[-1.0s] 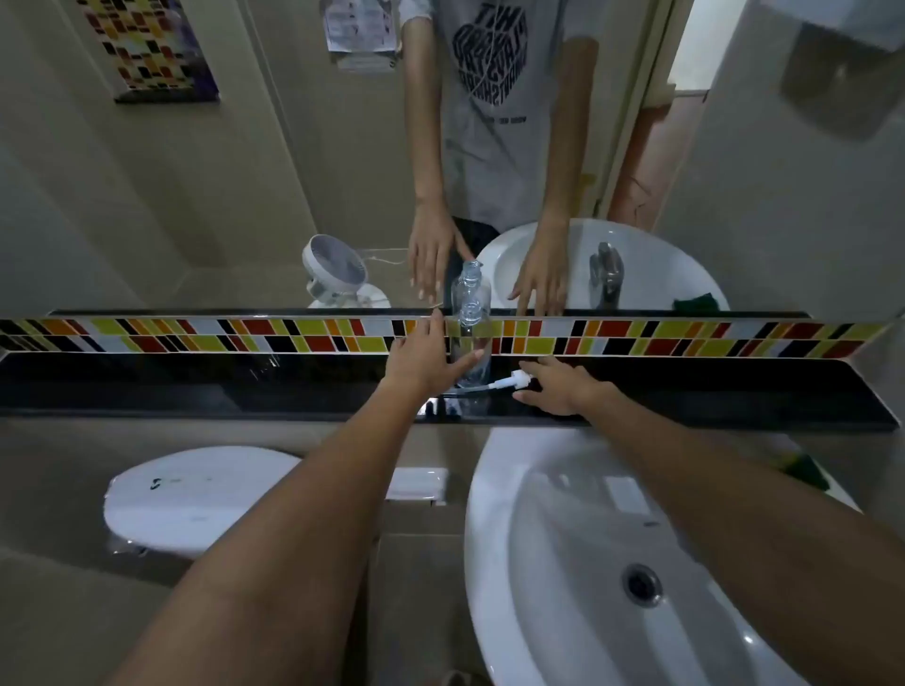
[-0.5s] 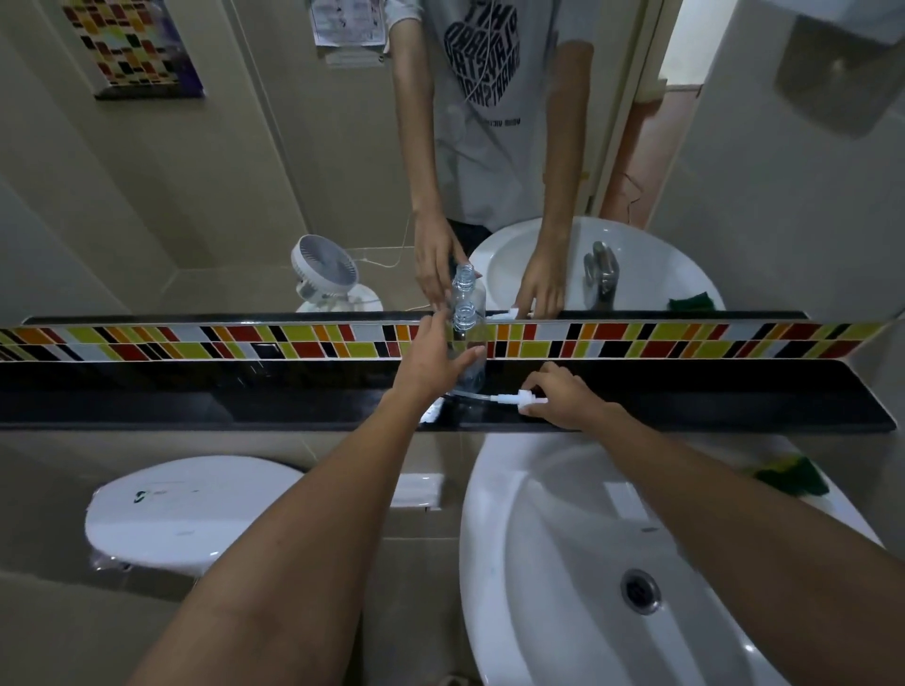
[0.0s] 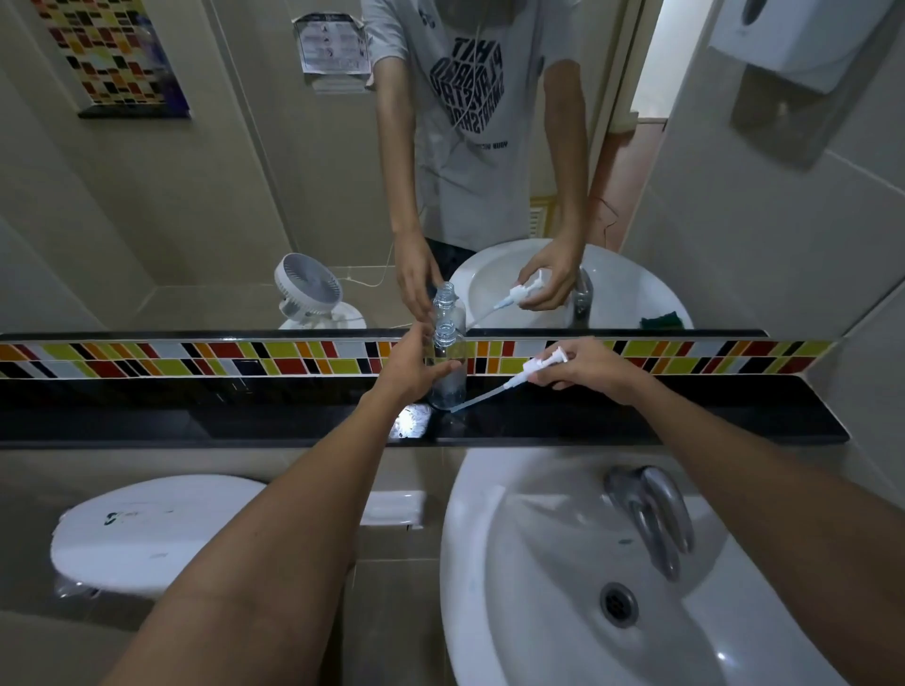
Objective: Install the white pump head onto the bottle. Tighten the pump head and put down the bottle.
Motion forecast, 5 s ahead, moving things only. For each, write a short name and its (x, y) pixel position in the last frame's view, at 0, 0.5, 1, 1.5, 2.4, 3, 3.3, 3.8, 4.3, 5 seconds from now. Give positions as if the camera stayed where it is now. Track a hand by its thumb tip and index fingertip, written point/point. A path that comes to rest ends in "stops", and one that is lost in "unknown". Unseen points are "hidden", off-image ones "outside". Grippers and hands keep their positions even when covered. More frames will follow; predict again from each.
white pump head with tube: (532, 368) (523, 266) (474, 233) (457, 232) (447, 321) stops
right hand: (534, 382)/(535, 370) (519, 280)/(523, 267) (471, 249)/(479, 237) (453, 252)/(458, 239) (439, 342)/(452, 328) (443, 347)/(442, 321) (451, 337)/(459, 318) (443, 337)/(456, 312) (443, 342)/(455, 314) (443, 345)/(446, 321)

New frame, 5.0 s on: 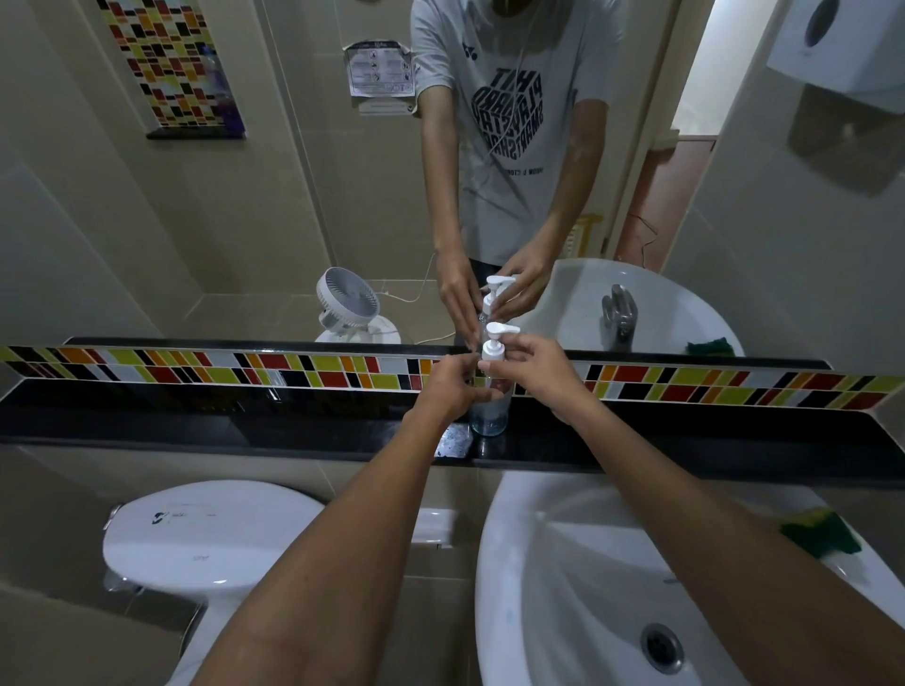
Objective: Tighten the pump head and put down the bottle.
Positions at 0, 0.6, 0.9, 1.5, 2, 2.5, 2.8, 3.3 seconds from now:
right hand: (485, 370)/(489, 345) (491, 371)/(500, 351) (486, 369)/(484, 344) (475, 363)/(490, 346) (483, 360)/(486, 339) (488, 328)/(487, 325) (496, 323)/(481, 323) (495, 327)/(490, 328)

